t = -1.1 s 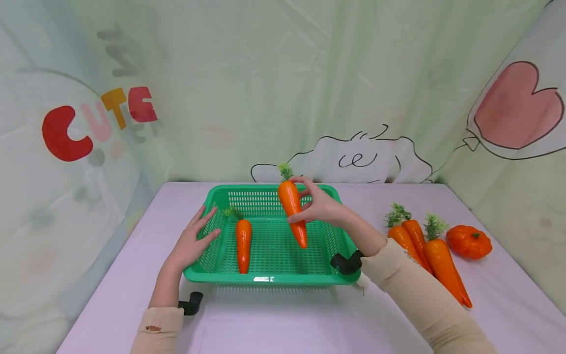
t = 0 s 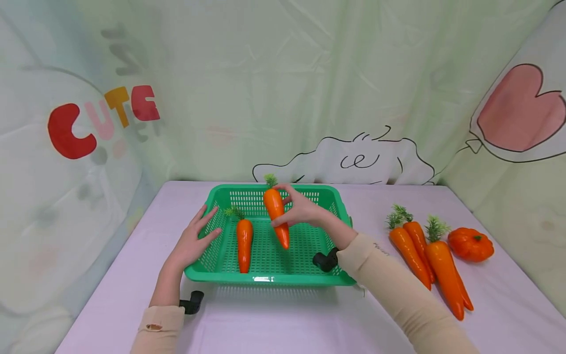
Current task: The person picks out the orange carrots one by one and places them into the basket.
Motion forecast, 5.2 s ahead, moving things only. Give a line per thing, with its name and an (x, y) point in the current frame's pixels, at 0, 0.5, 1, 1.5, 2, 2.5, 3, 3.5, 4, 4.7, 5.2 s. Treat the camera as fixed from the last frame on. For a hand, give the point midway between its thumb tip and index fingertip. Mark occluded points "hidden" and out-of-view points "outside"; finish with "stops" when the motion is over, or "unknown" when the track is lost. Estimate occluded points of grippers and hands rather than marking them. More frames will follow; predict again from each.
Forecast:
orange toy carrot: (277, 215) (270, 220) (266, 226) (264, 231) (262, 236) (263, 239) stops
right hand: (285, 206) (277, 211) (274, 217) (272, 222) (270, 227) (270, 230) (270, 232) (272, 225) (271, 220) (285, 210) (298, 201)

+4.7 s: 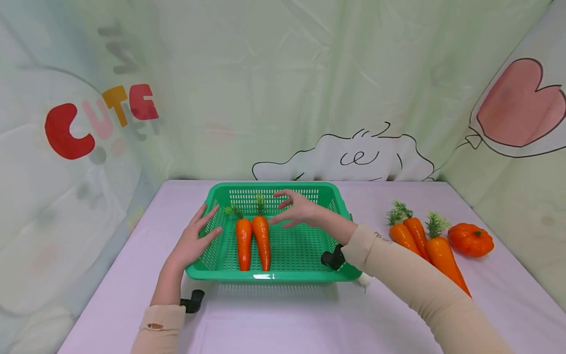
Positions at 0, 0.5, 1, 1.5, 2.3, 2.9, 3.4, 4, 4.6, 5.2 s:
orange toy carrot: (447, 266) (447, 266) (447, 266) (447, 266) (447, 266) (447, 266) (447, 266) (447, 266) (447, 274) (451, 285)
right hand: (285, 208) (298, 199) (315, 190) (333, 189) (364, 193) (388, 194) (403, 203) (414, 213) (412, 223) (408, 230)

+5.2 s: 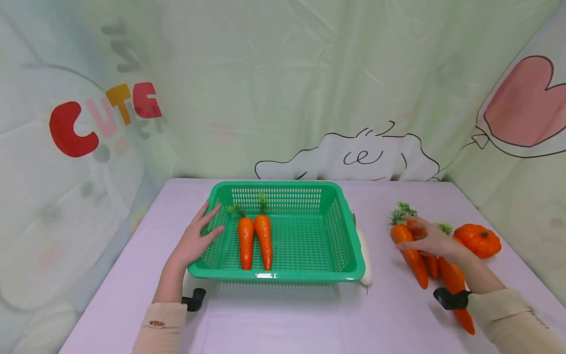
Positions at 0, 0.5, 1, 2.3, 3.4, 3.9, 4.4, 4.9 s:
orange toy carrot: (410, 253) (401, 253) (396, 252) (396, 243) (400, 229) (390, 226) (372, 217) (356, 213)
right hand: (412, 231) (405, 236) (402, 237) (404, 229) (407, 213) (399, 209) (381, 198) (366, 194)

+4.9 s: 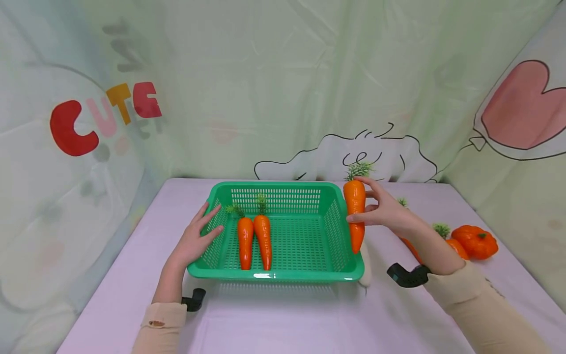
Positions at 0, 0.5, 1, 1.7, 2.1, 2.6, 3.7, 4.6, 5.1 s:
orange toy carrot: (356, 213) (347, 209) (332, 203) (313, 203) (303, 206) (295, 210) (283, 218) (279, 230) (280, 235)
right hand: (365, 195) (355, 191) (341, 186) (321, 188) (311, 191) (303, 195) (289, 206) (286, 219) (287, 223)

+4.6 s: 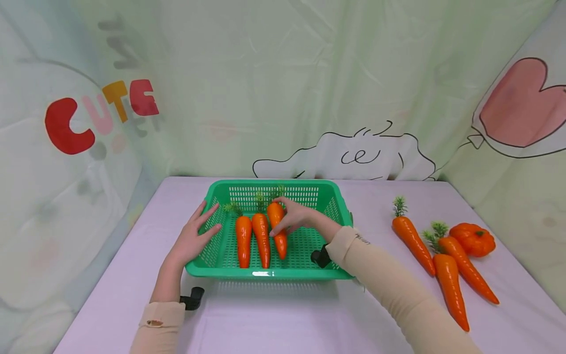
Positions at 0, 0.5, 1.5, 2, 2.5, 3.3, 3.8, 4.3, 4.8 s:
right hand: (284, 217) (285, 222) (286, 221) (287, 215) (294, 205) (319, 199) (338, 199) (361, 198) (380, 198)

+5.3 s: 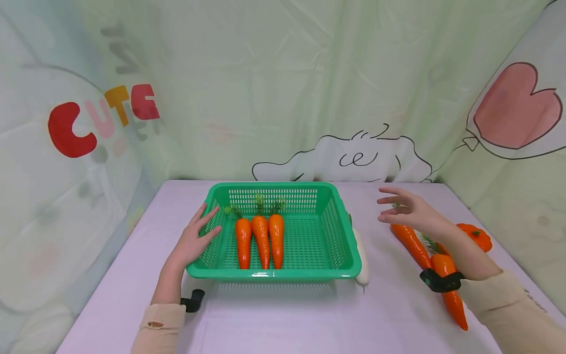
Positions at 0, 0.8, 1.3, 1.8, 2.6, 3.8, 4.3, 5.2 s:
orange toy carrot: (411, 244) (411, 244) (411, 244) (411, 244) (411, 244) (390, 245) (391, 245) (396, 234)
orange toy carrot: (450, 289) (450, 289) (450, 289) (450, 289) (450, 289) (435, 285) stops
orange toy carrot: (459, 263) (459, 263) (459, 263) (459, 263) hidden (455, 251) (456, 252) hidden
right hand: (391, 201) (405, 202) (411, 203) (415, 208) (413, 218) (395, 232) (397, 231) (404, 216)

